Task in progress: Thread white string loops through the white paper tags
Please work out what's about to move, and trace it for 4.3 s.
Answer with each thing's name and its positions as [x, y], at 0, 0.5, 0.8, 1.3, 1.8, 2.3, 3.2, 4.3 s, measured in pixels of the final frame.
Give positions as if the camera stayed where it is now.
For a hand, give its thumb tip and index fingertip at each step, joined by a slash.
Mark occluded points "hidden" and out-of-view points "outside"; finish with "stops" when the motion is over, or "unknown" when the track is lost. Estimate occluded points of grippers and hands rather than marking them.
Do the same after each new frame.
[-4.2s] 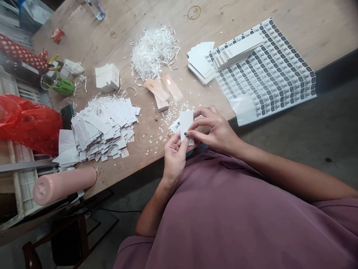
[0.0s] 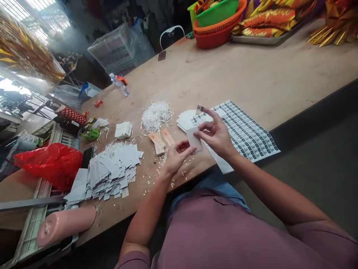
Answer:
white paper tag: [194, 140] [183, 156] [182, 159] [179, 161] stops
small black and white sticker: [200, 108] [186, 167] [181, 171] [177, 171] [179, 171] stops
left hand: [199, 147]/[193, 141] [185, 163]/[185, 165] [182, 166]/[184, 167] [179, 168]/[181, 169] [178, 172]/[182, 169] stops
right hand: [193, 132]/[200, 108] [182, 169]/[190, 166] [175, 171]/[184, 168] [174, 169]/[179, 169] [176, 167]/[179, 168] stops

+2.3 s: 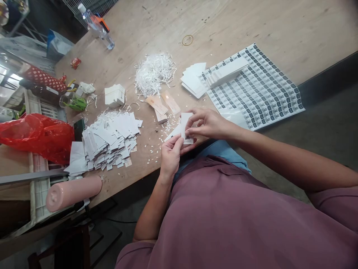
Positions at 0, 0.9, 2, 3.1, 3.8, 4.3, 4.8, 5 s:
white paper tag: [187, 128] [187, 127] [186, 127] [186, 127] [177, 132] stops
white paper tag: hidden hidden hidden hidden hidden hidden [198, 101] [198, 114]
left hand: [188, 136]/[190, 133] [188, 136]/[190, 133] [189, 137]/[190, 133] [191, 135]/[189, 133] [178, 129]/[177, 138] [167, 129]/[166, 123] [213, 105]/[212, 106] [219, 112]/[215, 114]
right hand: [185, 133]/[187, 134] [184, 132]/[187, 133] [185, 132]/[187, 133] [185, 132]/[185, 134] [184, 113]/[178, 113] [192, 88]/[182, 80] [206, 86]/[202, 90] [232, 127]/[225, 112]

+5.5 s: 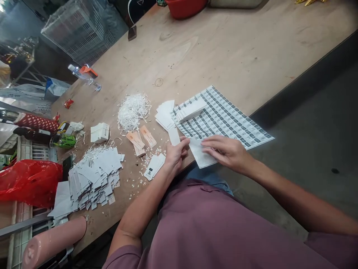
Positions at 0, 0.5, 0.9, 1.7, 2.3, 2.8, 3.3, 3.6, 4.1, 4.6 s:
white paper tag: [174, 137] [176, 137] [166, 139] [150, 155] [152, 151] [153, 152] [152, 152] [152, 152] [150, 153] [156, 164]
sheet of black and white stickers: [218, 125] [214, 120] [205, 120] [196, 129] stops
small black and white sticker: hidden hidden [183, 136] [138, 134] [149, 158] [151, 159] [150, 159] [149, 159] [145, 160] hidden
left hand: [193, 139]/[187, 139] [190, 136]/[188, 137] [175, 133]/[180, 140] [149, 160]/[156, 157] [149, 163]/[151, 155] [148, 166]/[149, 156] [147, 166]/[149, 157] [146, 167]/[149, 158] [143, 161]/[150, 157] [148, 160]/[151, 168]
right hand: [203, 152]/[197, 149] [189, 136]/[189, 139] [186, 138]/[182, 140] [142, 146]/[143, 134] [149, 155]/[152, 159] [151, 154]/[153, 158] [150, 155]/[151, 159] [150, 155]/[151, 159] [148, 153]/[148, 153] [160, 127]/[154, 120]

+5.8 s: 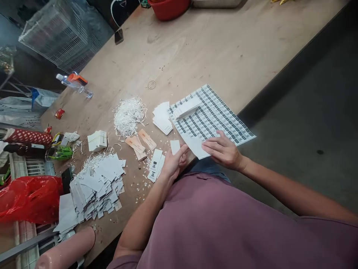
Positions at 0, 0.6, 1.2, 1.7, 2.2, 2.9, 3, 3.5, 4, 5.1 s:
white paper tag: [176, 148] [181, 137] [174, 147] [180, 139] [181, 134] [155, 158] [150, 161] [152, 164] stops
sheet of black and white stickers: [209, 121] [208, 119] [206, 123] [207, 122] [208, 119] [203, 126] stops
small black and white sticker: hidden hidden hidden hidden [211, 132] [166, 152] [164, 147] [151, 144] [158, 166] [159, 166]
left hand: [190, 146]/[185, 146] [197, 138]/[189, 141] [186, 144]/[184, 144] [196, 141]/[189, 139] [195, 137]/[189, 135] [165, 154]/[167, 152] [162, 156]/[165, 152] [156, 170]/[160, 163] [156, 170]/[158, 161] [156, 172]/[157, 163]
right hand: [207, 154]/[199, 153] [195, 136]/[194, 137] [192, 138]/[191, 139] [196, 139]/[194, 139] [202, 129]/[200, 133] [167, 147]/[170, 150] [165, 144]/[168, 147] [150, 147]/[150, 138] [157, 163]/[160, 165] [157, 163]/[159, 165]

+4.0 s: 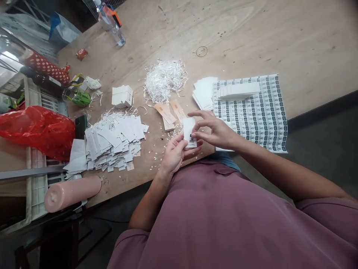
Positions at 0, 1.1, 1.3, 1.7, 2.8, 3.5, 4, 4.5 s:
white paper tag: hidden hidden hidden hidden hidden hidden [197, 117] [209, 111]
sheet of black and white stickers: [250, 114] [250, 114] [250, 114] [250, 114] [250, 114] [250, 114] [250, 114] [261, 108]
left hand: [193, 140]/[194, 133] [192, 142]/[193, 134] [192, 142]/[193, 134] [193, 141]/[193, 133] [190, 124]/[186, 120] [192, 107]/[188, 103] [217, 119]/[209, 120] [233, 114]/[219, 116]
right hand: [192, 135]/[194, 137] [190, 135]/[192, 138] [190, 135]/[191, 138] [190, 135]/[191, 138] [227, 114]/[220, 114] [196, 98]/[193, 89] [222, 142]/[217, 130] [244, 144]/[237, 141]

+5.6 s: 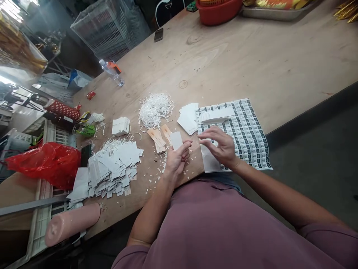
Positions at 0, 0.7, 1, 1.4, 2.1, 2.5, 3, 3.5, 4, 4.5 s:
white paper tag: [177, 141] [170, 147] [173, 150] [177, 150] [177, 149] [177, 150] [176, 150] [176, 150] [174, 152] [173, 153]
small black and white sticker: [199, 137] [183, 146] [189, 129] [184, 129] [181, 154] [180, 155] [179, 156] [177, 157] [175, 158] hidden
left hand: [194, 142]/[190, 142] [185, 148]/[182, 148] [188, 149]/[190, 146] [180, 159]/[183, 154] [181, 161]/[182, 154] [180, 161]/[181, 155] [179, 159]/[180, 155] [178, 156]/[179, 153] [176, 154]/[178, 155] [177, 156]/[177, 158]
right hand: [197, 142]/[195, 141] [184, 145]/[187, 147] [186, 135]/[188, 132] [183, 133]/[185, 129] [180, 152]/[182, 155] [179, 153]/[182, 157] [179, 153]/[181, 157] [177, 152]/[180, 156] [173, 145]/[172, 135] [176, 143]/[173, 134]

